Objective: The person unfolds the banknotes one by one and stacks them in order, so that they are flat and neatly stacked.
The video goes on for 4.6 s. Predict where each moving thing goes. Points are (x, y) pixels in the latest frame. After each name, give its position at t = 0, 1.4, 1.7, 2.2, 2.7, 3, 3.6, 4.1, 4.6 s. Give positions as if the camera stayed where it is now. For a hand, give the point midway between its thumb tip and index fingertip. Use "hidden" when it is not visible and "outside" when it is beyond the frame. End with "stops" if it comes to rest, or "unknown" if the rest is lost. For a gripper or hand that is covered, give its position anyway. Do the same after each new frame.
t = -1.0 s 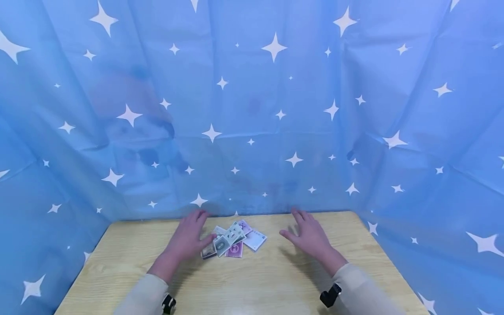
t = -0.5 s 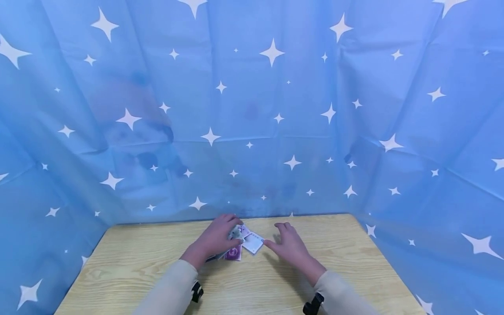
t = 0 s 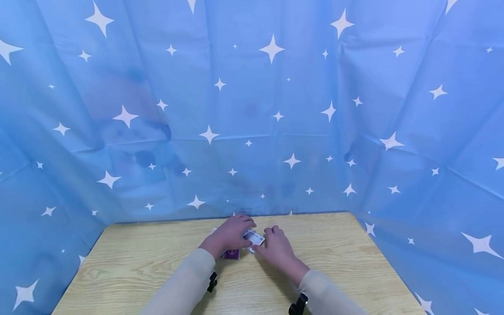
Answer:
pale blue 10 banknote: (254, 239) (257, 239) (258, 241) (261, 237) (258, 240) (256, 242) (248, 253) (247, 260) (248, 260)
left hand: (261, 235) (261, 237) (263, 234) (264, 229) (260, 232) (257, 235) (248, 246) (247, 251) (249, 252)
right hand: (266, 240) (264, 247) (268, 243) (274, 235) (272, 238) (269, 238) (260, 246) stops

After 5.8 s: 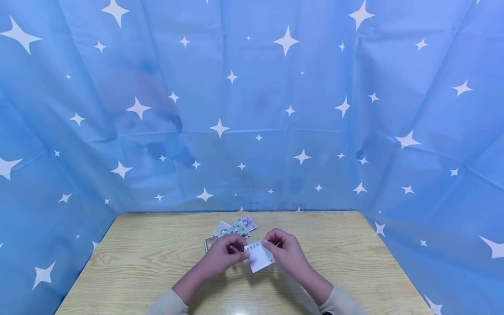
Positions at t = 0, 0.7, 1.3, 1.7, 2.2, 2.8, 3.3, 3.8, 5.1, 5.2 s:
pale blue 10 banknote: (259, 256) (251, 255) (253, 259) (253, 262) (252, 271) (251, 275) stops
left hand: (255, 253) (252, 247) (247, 249) (246, 253) (246, 265) (245, 269) (245, 270) (245, 269) (243, 214) (244, 214)
right hand: (270, 244) (272, 243) (275, 246) (274, 250) (271, 260) (270, 266) (271, 267) (270, 267) (262, 223) (261, 221)

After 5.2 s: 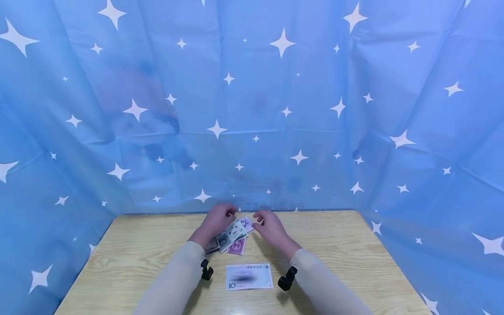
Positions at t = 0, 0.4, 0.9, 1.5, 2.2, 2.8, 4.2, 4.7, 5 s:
purple 5 banknote with bear: (246, 224) (246, 224) (244, 223) (244, 221) (248, 216) (250, 212) (251, 237) (252, 249) (253, 253)
left hand: (242, 215) (246, 221) (248, 223) (248, 222) (250, 212) (253, 207) (250, 233) (255, 241) (256, 247)
right hand: (259, 221) (256, 221) (253, 222) (253, 222) (257, 212) (261, 208) (265, 236) (264, 243) (263, 244)

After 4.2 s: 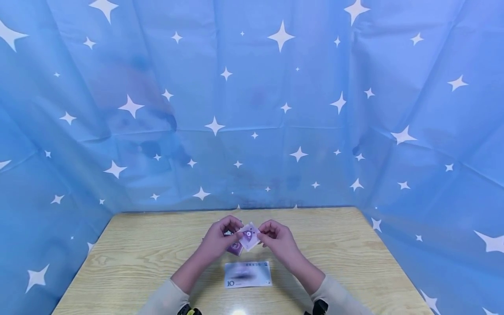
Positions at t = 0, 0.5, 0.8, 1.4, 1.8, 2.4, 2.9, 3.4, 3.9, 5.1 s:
purple 5 banknote with bear: (250, 236) (250, 248) (252, 251) (249, 248) (251, 249) (254, 249) (253, 250) (248, 253) (248, 255) (248, 267)
left hand: (249, 232) (253, 239) (255, 245) (252, 241) (252, 242) (252, 248) (250, 249) (251, 248) (248, 247) (247, 260)
right hand: (264, 234) (263, 241) (262, 242) (264, 241) (264, 241) (268, 241) (268, 241) (269, 243) (272, 244) (271, 257)

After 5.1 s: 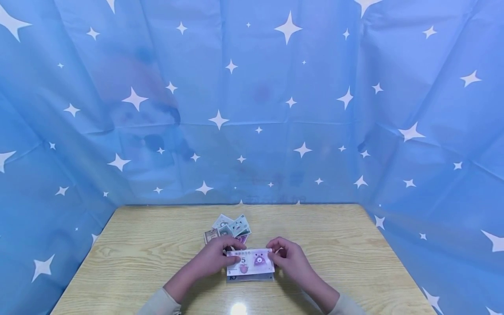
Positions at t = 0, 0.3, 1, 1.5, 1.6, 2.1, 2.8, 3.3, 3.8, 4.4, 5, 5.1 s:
left hand: (249, 255) (249, 257) (248, 264) (247, 263) (247, 263) (246, 263) (246, 263) (245, 255) (241, 228) stops
right hand: (273, 253) (273, 256) (271, 262) (272, 261) (272, 260) (271, 261) (271, 262) (271, 252) (258, 223) (247, 224) stops

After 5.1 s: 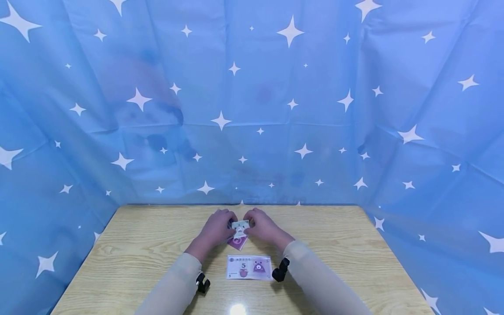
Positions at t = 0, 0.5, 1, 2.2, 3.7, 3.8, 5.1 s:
pale green banknote: (241, 228) (243, 229) (245, 227) (254, 243) (250, 245) (250, 245) (251, 261)
left hand: (241, 227) (243, 225) (246, 222) (256, 241) (256, 241) (256, 241) (247, 254)
right hand: (250, 227) (252, 226) (254, 222) (264, 235) (268, 237) (269, 237) (269, 254)

